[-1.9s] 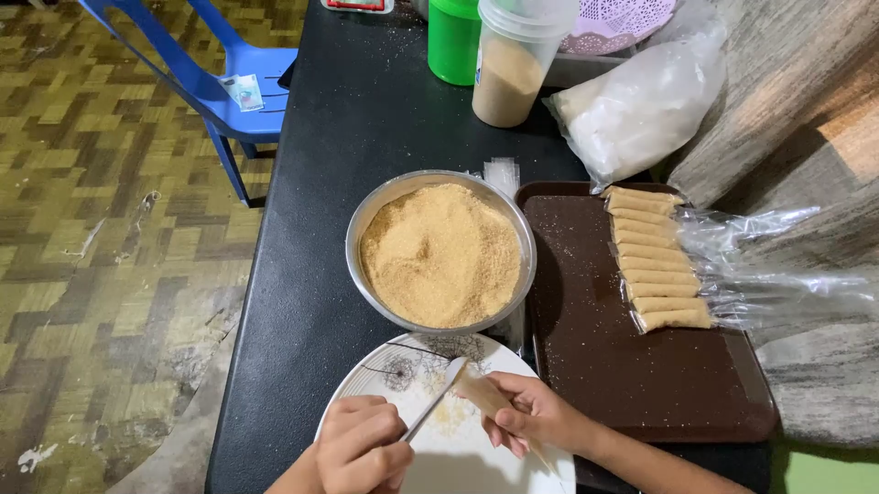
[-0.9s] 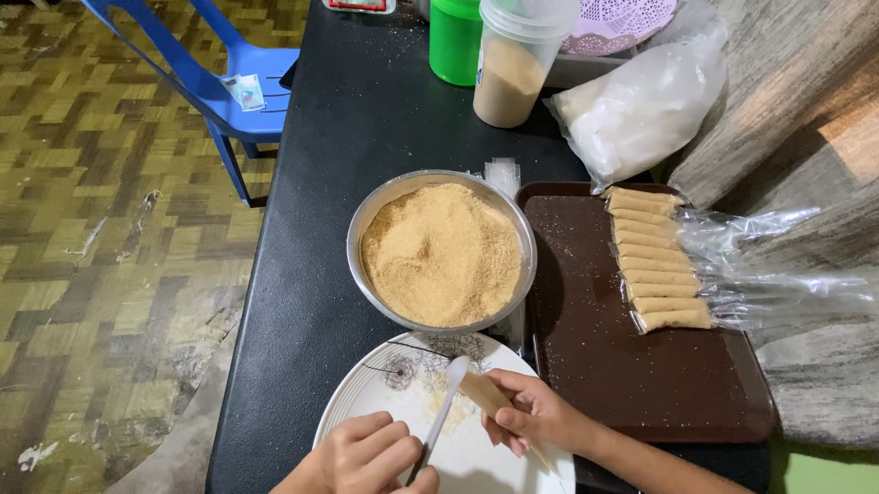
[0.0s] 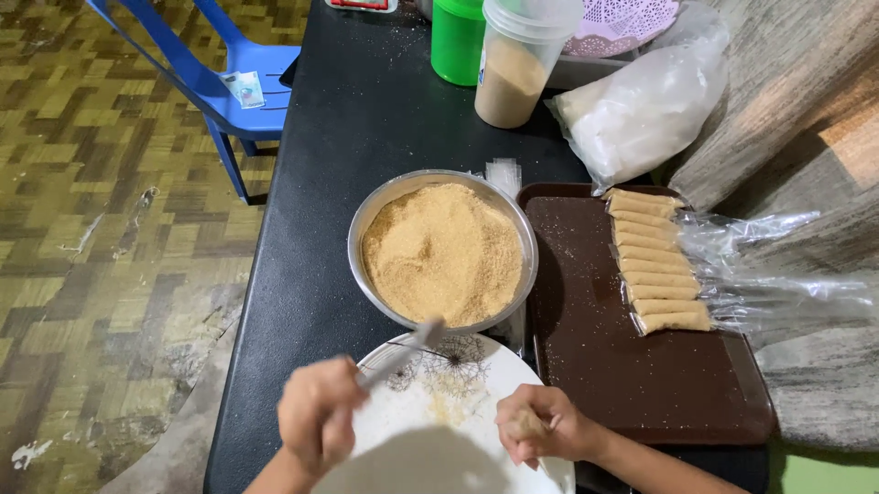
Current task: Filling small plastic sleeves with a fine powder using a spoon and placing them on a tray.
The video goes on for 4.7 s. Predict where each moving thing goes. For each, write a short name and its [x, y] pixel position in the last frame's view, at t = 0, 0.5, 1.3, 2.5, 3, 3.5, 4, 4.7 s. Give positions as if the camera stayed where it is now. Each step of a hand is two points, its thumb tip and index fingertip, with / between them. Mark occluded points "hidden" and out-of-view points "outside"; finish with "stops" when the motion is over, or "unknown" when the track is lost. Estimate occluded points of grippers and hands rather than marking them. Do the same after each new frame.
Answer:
gray measuring spoon: [390, 364] [372, 299] [387, 303] [421, 366] [425, 379] [428, 383] [436, 389] [447, 404]
powder-filled plastic sleeve: [525, 425] [507, 411] [507, 411] [515, 409] stops
left hand: [339, 391]/[358, 405] [359, 311]/[368, 311] [354, 294]/[371, 305] [378, 379]/[391, 388] [390, 406]/[403, 408] [391, 413]/[406, 416] [397, 436]/[416, 425] [431, 455]/[432, 447]
right hand: [516, 453]/[503, 425] [487, 418]/[463, 398] [486, 421]/[458, 402] [509, 377]/[467, 403] stops

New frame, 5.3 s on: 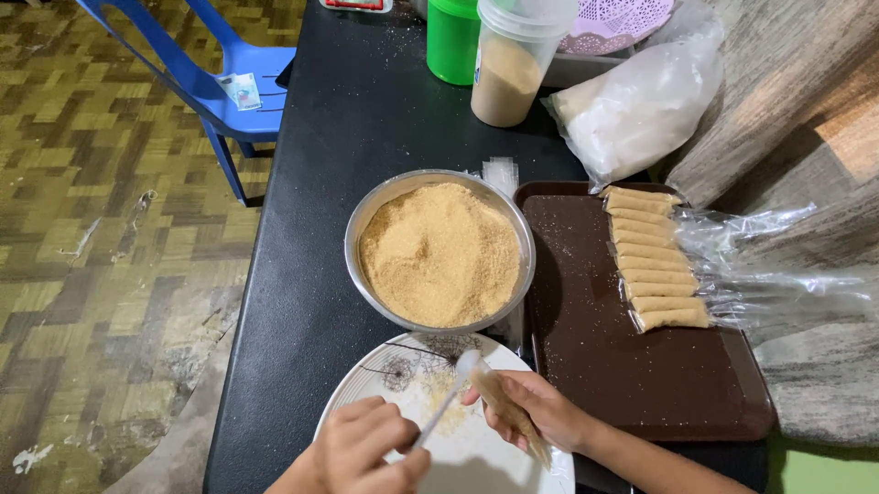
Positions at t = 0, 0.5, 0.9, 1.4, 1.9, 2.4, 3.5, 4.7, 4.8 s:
gray measuring spoon: [438, 414] [374, 304] [387, 313] [388, 315] [388, 308] [395, 340] [423, 381] [442, 403] [442, 403]
left hand: [419, 469]/[419, 452] [354, 324]/[364, 321] [374, 324]/[381, 323] [366, 310]/[384, 319] [361, 302]/[380, 313] [354, 338]/[372, 353] [389, 412]/[404, 414] [430, 466]/[430, 443] [430, 462]/[430, 443]
right hand: [504, 378]/[467, 402] [526, 403]/[492, 420] [506, 399]/[474, 416] [502, 396]/[470, 418] [505, 385]/[470, 410] [504, 377]/[467, 405] [506, 373]/[467, 406] stops

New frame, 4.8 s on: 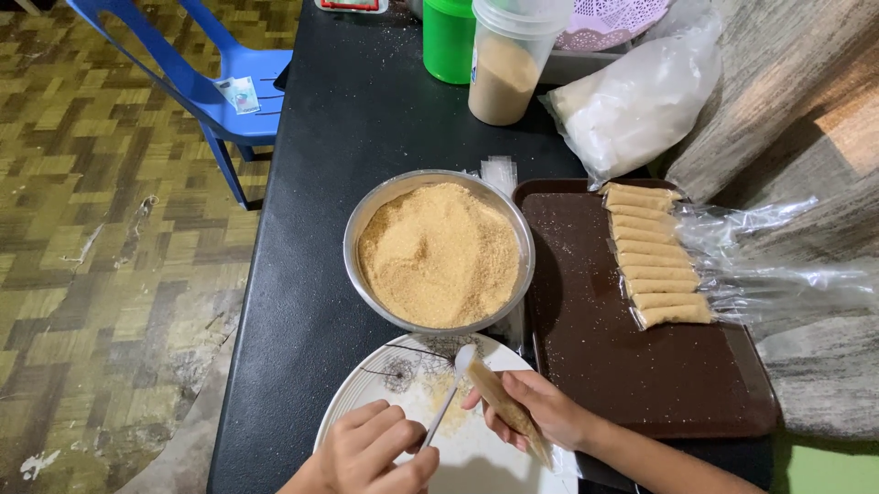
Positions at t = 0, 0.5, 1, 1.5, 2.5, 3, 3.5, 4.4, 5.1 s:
gray measuring spoon: [441, 409] [449, 413] [419, 387] [405, 376] [394, 321] [395, 336] [421, 377] [435, 399] [448, 411]
powder-filled plastic sleeve: [512, 412] [513, 415] [525, 398] [524, 397] [517, 407] [512, 406] stops
left hand: [429, 469]/[429, 449] [433, 452]/[437, 460] [379, 439]/[399, 433] [365, 400]/[389, 413] [372, 323]/[391, 321] [354, 339]/[371, 352] [381, 401]/[395, 409] [401, 443]/[418, 437] [426, 453]/[425, 459]
right hand: [505, 372]/[464, 406] [505, 374]/[466, 409] [538, 408]/[528, 423] [523, 402]/[512, 409] [500, 424]/[475, 403] [493, 415]/[462, 399] [486, 414]/[462, 402] [492, 415]/[468, 407] [496, 415]/[465, 408]

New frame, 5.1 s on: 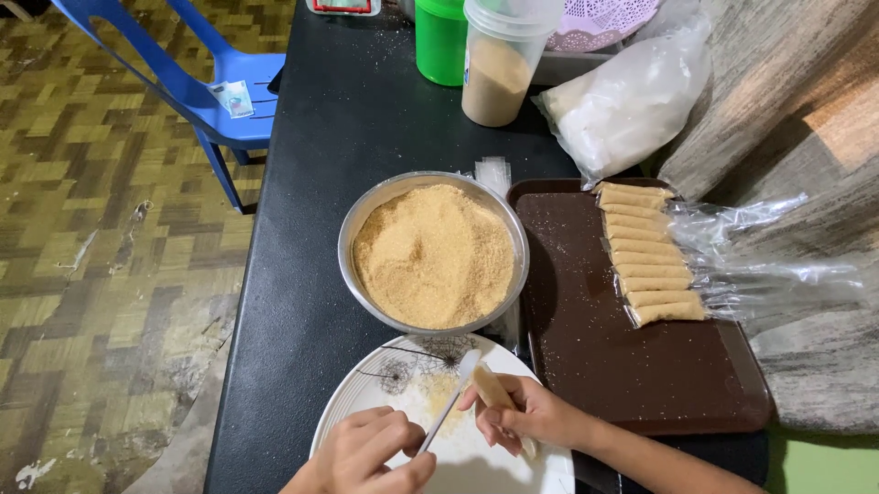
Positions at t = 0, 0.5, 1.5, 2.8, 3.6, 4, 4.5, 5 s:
gray measuring spoon: [444, 410] [444, 414] [451, 425] [390, 364] [394, 372] [396, 370] stops
powder-filled plastic sleeve: [501, 402] [502, 404] [504, 410] [595, 385] [656, 351] [683, 353] [679, 349] [686, 333]
left hand: [422, 453]/[420, 459] [426, 459]/[429, 459] [427, 448]/[420, 475] [342, 412]/[358, 410] [347, 415]/[365, 414] [354, 407]/[369, 408] [351, 404]/[369, 407] [351, 401]/[370, 401]
right hand: [492, 414]/[462, 408] [483, 417]/[467, 410] [496, 419]/[467, 416] [610, 348]/[599, 377] [798, 294]/[741, 292] [733, 347]/[725, 322] [676, 361]/[666, 340] [677, 362]/[674, 323]

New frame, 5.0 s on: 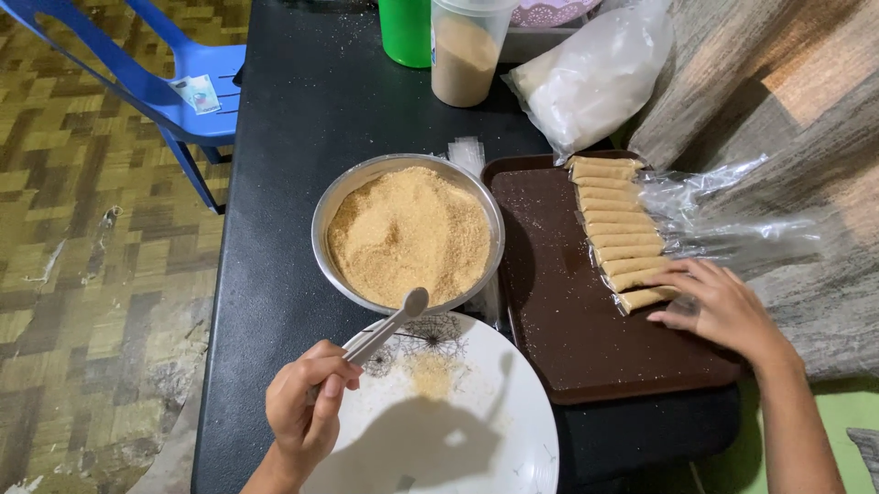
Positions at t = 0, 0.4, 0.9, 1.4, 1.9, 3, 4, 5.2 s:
gray measuring spoon: [375, 338] [373, 337] [370, 336] [368, 337] [369, 337] [392, 414] [397, 419] [399, 414]
empty clear plastic sleeve: hidden hidden hidden [480, 267] [505, 279] [504, 405] [508, 413] [505, 416]
left hand: [334, 376]/[354, 375] [330, 371]/[348, 376] [329, 365]/[348, 368] [331, 363]/[350, 363] [332, 365]/[351, 365] [398, 356]/[427, 364] [413, 364]/[417, 380] [412, 372]/[425, 377]
right hand: [653, 322]/[650, 286] [624, 293]/[605, 259] [558, 384]/[501, 381] [513, 272]/[496, 294] [517, 317]/[520, 308] [458, 377]/[454, 381] [448, 374]/[444, 364] [439, 406]/[423, 362]

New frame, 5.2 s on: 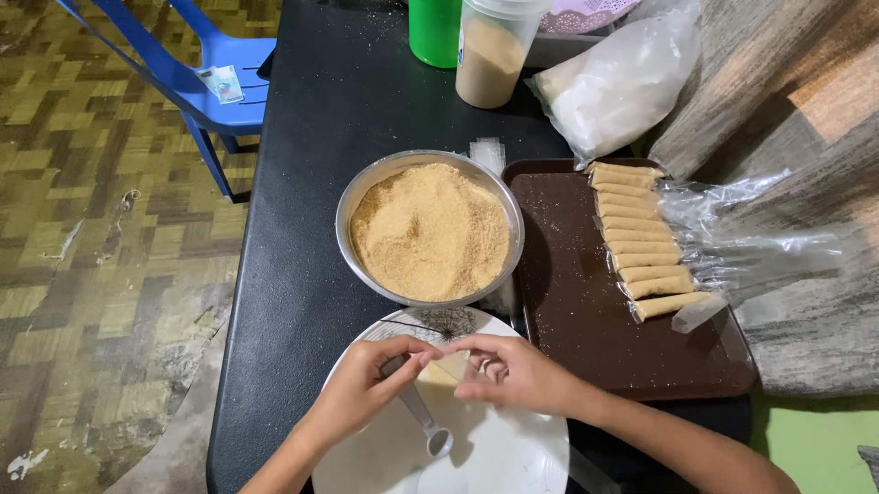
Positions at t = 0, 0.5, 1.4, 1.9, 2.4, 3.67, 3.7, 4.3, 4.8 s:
gray measuring spoon: [415, 401] [414, 409] [391, 389] [347, 225] [363, 241] [377, 310] [377, 310] [389, 330] [395, 338]
empty clear plastic sleeve: [519, 409] [523, 406] [522, 397] [529, 383] [525, 381] [511, 375] stops
left hand: [429, 360]/[441, 366] [431, 356]/[444, 359] [401, 338]/[398, 362] [339, 239]/[337, 214] [353, 244]/[357, 245] [349, 297]/[376, 302] [350, 298]/[377, 304] [369, 329]/[390, 330] [368, 350]/[394, 344]
right hand: [454, 395]/[438, 353] [458, 369]/[431, 368] [466, 372]/[443, 372] [482, 357]/[463, 359] [468, 367]/[461, 359] [466, 377]/[450, 369] stops

